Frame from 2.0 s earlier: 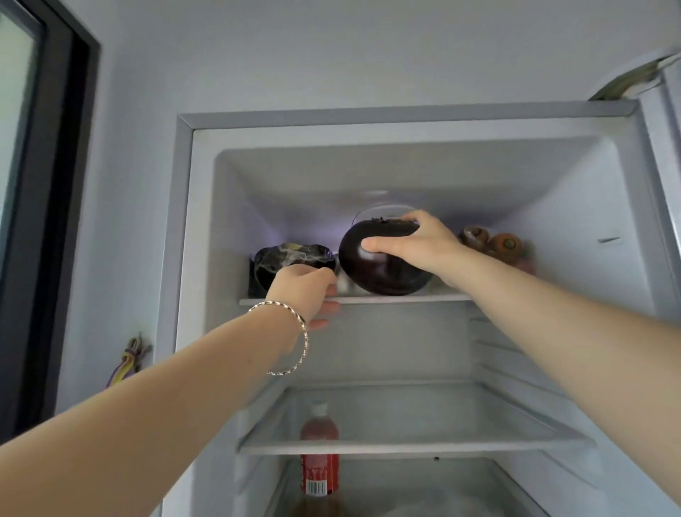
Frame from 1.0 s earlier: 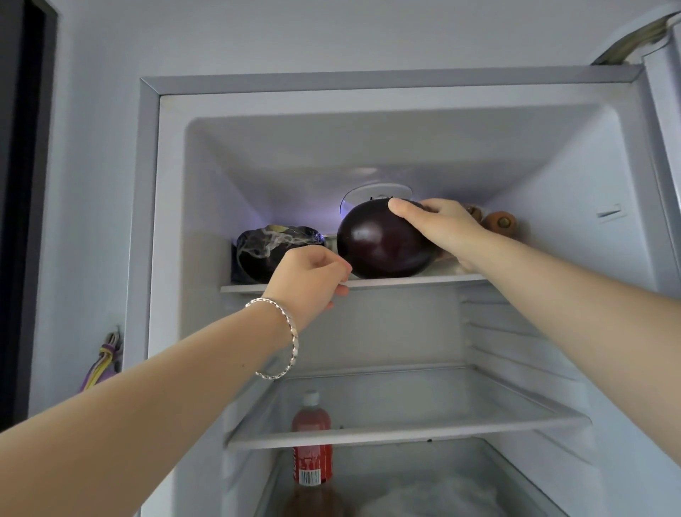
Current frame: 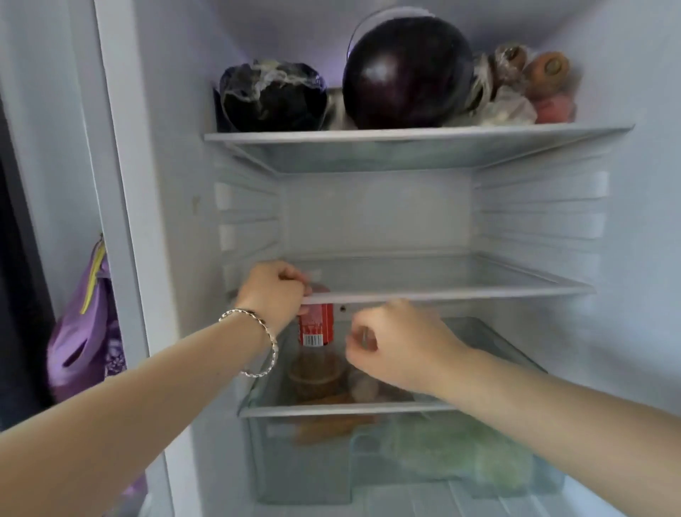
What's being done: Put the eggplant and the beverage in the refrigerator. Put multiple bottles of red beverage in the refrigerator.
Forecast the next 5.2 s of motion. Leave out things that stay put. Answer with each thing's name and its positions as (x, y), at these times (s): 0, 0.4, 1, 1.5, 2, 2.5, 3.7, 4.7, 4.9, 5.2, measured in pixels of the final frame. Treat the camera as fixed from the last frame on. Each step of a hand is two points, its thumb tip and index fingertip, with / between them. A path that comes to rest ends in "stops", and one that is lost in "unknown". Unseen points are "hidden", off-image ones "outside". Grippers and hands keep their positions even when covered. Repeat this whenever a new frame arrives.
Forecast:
red juice bottle: (316, 320) (316, 320) (299, 305) stops
left hand: (293, 289)/(308, 281) (303, 358)/(312, 359) (296, 375)/(291, 375) (293, 410)/(289, 421) outside unknown
right hand: (341, 333)/(353, 342) (319, 340)/(336, 328) (303, 321)/(306, 313) (321, 387)/(313, 396) outside unknown

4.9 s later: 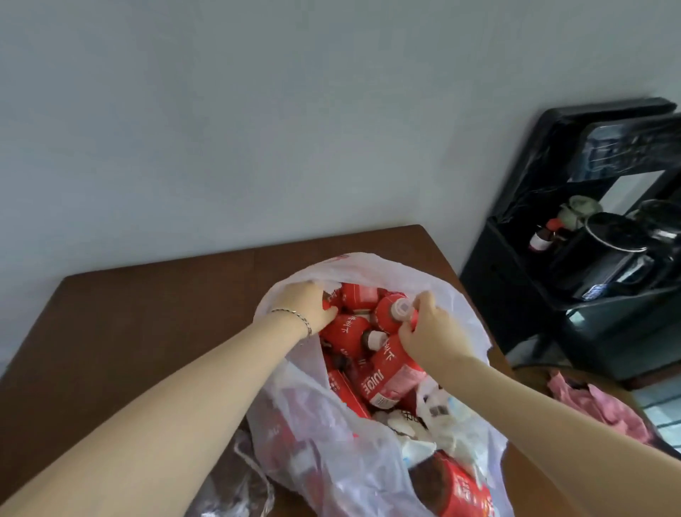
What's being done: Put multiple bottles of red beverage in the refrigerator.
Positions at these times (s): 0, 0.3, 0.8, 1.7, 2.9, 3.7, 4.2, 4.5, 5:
red juice bottle: (392, 313) (392, 313) (384, 320) outside hidden hidden hidden hidden hidden
red juice bottle: (388, 373) (396, 369) (392, 380) outside hidden hidden hidden hidden hidden
red juice bottle: (330, 301) (334, 311) (349, 341) outside hidden hidden hidden hidden hidden
left hand: (336, 304)/(329, 297) (337, 307)/(332, 310) (347, 311)/(339, 306) outside/(562, 495) unknown
right hand: (407, 313)/(414, 300) (378, 313)/(395, 291) (385, 311)/(394, 301) outside unknown

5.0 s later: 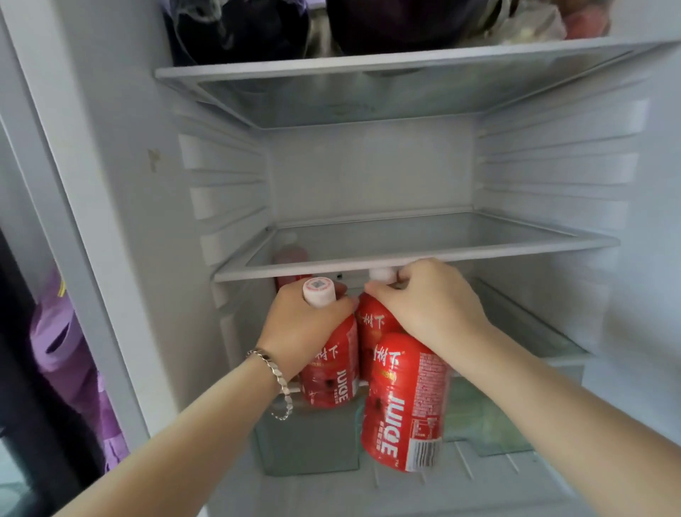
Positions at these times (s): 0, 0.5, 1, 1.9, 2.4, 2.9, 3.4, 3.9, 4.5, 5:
red juice bottle: (375, 328) (379, 318) (379, 318) (379, 318) (379, 318) (321, 284) (328, 280) (329, 275) (349, 283) hidden
red juice bottle: (405, 400) (448, 358) (428, 353) (368, 288) (362, 266) (362, 285) (362, 278) (367, 273) (386, 278) hidden
red juice bottle: (330, 357) (348, 357) (352, 357) (352, 357) (378, 339) (408, 289) (400, 277) (402, 268) (423, 277) hidden
left hand: (356, 298)/(349, 294) (367, 291)/(360, 298) (366, 291)/(367, 298) (365, 289)/(351, 304) (386, 269)/(372, 284) (377, 303)/(303, 276) (374, 288)/(336, 288) (355, 291)/(358, 296) (326, 359)/(311, 351) unknown
right hand: (362, 277)/(384, 293) (436, 248)/(432, 242) (401, 288)/(433, 264) (361, 303)/(394, 267) (337, 355)/(363, 284) (385, 298)/(427, 274) (396, 286)/(412, 279) (406, 301)/(400, 298) (351, 343)/(352, 348) unknown

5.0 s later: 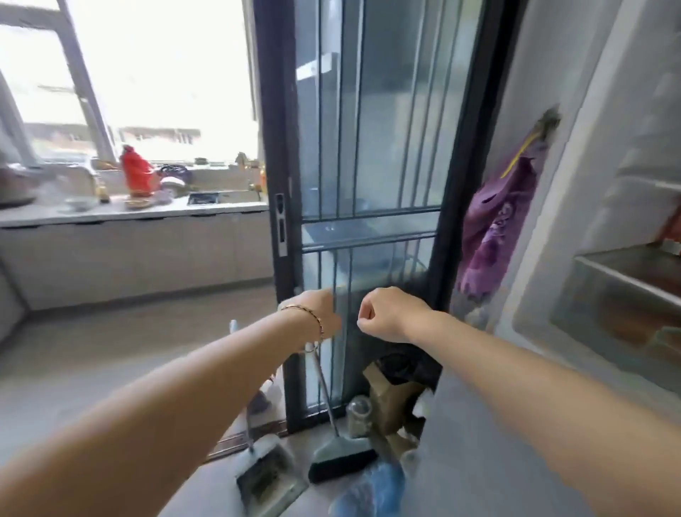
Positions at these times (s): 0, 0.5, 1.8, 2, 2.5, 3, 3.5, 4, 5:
left hand: (336, 315)/(327, 318) outside unknown
right hand: (358, 319)/(360, 327) outside unknown

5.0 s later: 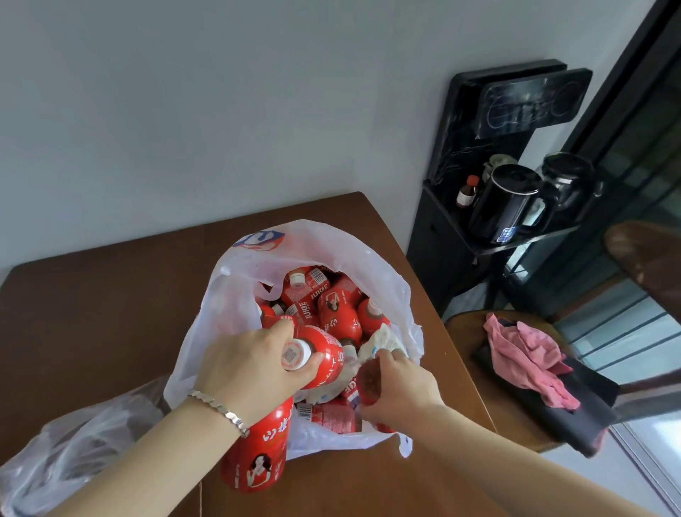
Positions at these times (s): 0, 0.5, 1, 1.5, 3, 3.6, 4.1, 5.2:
red juice bottle: (259, 446) (263, 412) outside hidden hidden hidden hidden hidden
red juice bottle: (317, 355) (342, 354) outside hidden hidden hidden hidden hidden
red juice bottle: (375, 386) (488, 383) outside hidden hidden hidden hidden hidden
left hand: (325, 350)/(296, 329) (364, 361)/(345, 316) outside unknown
right hand: (354, 401)/(372, 355) (516, 382)/(509, 373) outside unknown

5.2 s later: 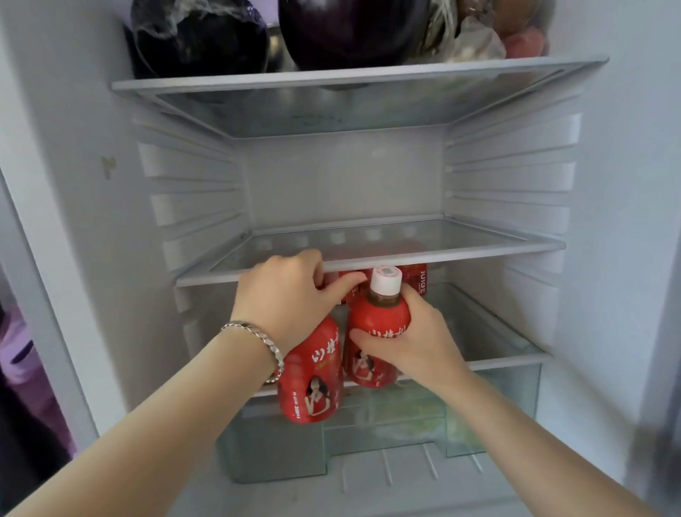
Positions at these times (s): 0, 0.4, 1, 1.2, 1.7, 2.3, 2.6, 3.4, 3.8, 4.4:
red juice bottle: (311, 368) (308, 358) (300, 331) (280, 314) (260, 294) (266, 297) (266, 297) hidden hidden hidden
red juice bottle: (378, 336) (363, 335) (355, 330) (326, 316) (302, 293) (308, 292) (308, 292) hidden hidden hidden
left hand: (362, 272)/(312, 285) (317, 273)/(300, 299) (321, 306)/(279, 282) (290, 313)/(250, 279) (276, 319)/(268, 309) (263, 340)/(268, 345) outside unknown
right hand: (348, 337)/(367, 292) (329, 330)/(350, 290) (324, 323)/(361, 280) (303, 318)/(342, 272) (303, 311)/(309, 308) (310, 331)/(303, 341) (193, 470)/(195, 478) unknown

